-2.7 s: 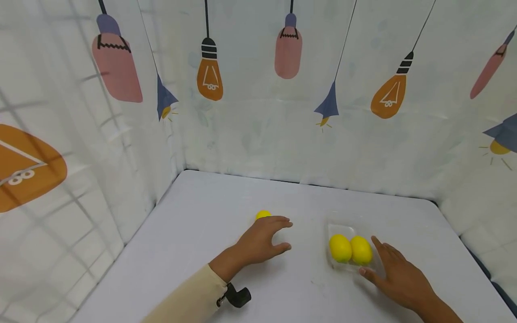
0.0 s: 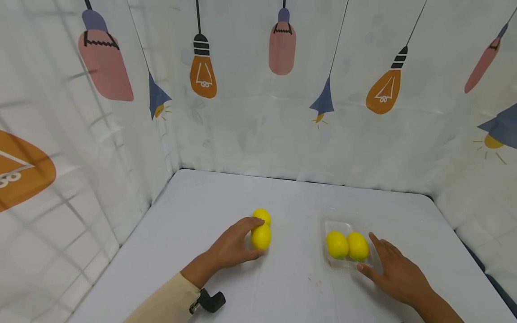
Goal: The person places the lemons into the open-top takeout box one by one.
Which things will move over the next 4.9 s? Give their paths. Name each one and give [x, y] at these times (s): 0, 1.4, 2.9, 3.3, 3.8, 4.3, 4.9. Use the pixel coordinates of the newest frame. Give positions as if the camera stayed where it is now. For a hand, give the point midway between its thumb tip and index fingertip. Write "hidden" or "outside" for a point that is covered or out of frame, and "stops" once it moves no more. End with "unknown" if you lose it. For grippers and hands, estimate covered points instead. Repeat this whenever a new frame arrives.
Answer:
yellow lemon: [261, 237] [287, 223] [312, 220] [316, 219] [322, 217] [327, 216] [332, 216]
left hand: [255, 240] [283, 226] [309, 222] [313, 220] [319, 219] [325, 218] [331, 218]

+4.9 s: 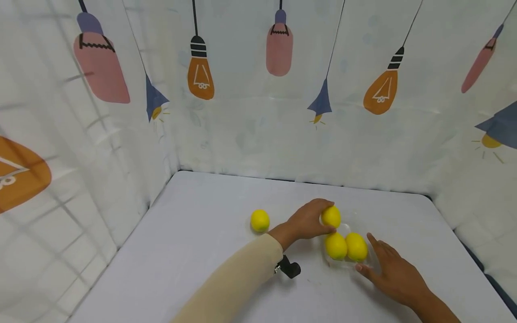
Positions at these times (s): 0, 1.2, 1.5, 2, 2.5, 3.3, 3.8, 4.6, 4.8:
yellow lemon: [330, 217] [339, 220] [340, 226] stops
left hand: [329, 218] [337, 220] [335, 223] [333, 224] [328, 222] [293, 219] [267, 218] [255, 223] [256, 223]

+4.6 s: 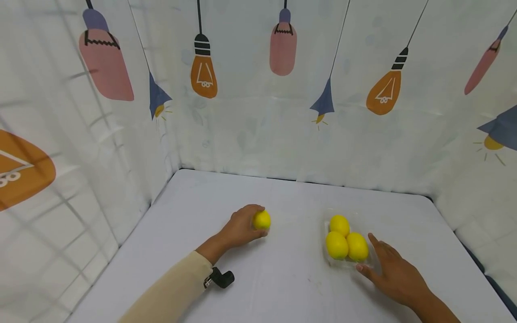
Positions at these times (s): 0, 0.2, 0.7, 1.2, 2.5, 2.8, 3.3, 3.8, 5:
yellow lemon: [262, 220] [262, 220] [263, 220] [273, 216] [308, 216] [315, 216] [319, 214] [325, 213] [333, 219]
left hand: [257, 223] [257, 222] [260, 222] [269, 219] [304, 219] [311, 218] [316, 216] [323, 216] [331, 218]

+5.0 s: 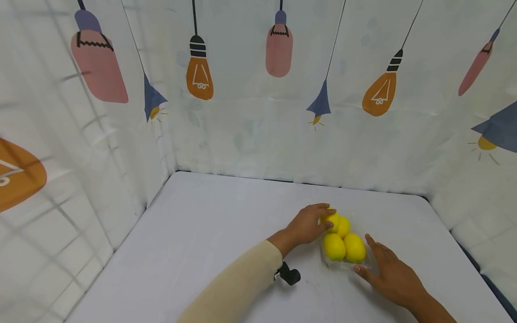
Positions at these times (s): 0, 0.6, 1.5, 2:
left hand: [328, 220] [325, 224] [302, 223] [251, 220]
right hand: [355, 254] [356, 254] [356, 253] [367, 250]

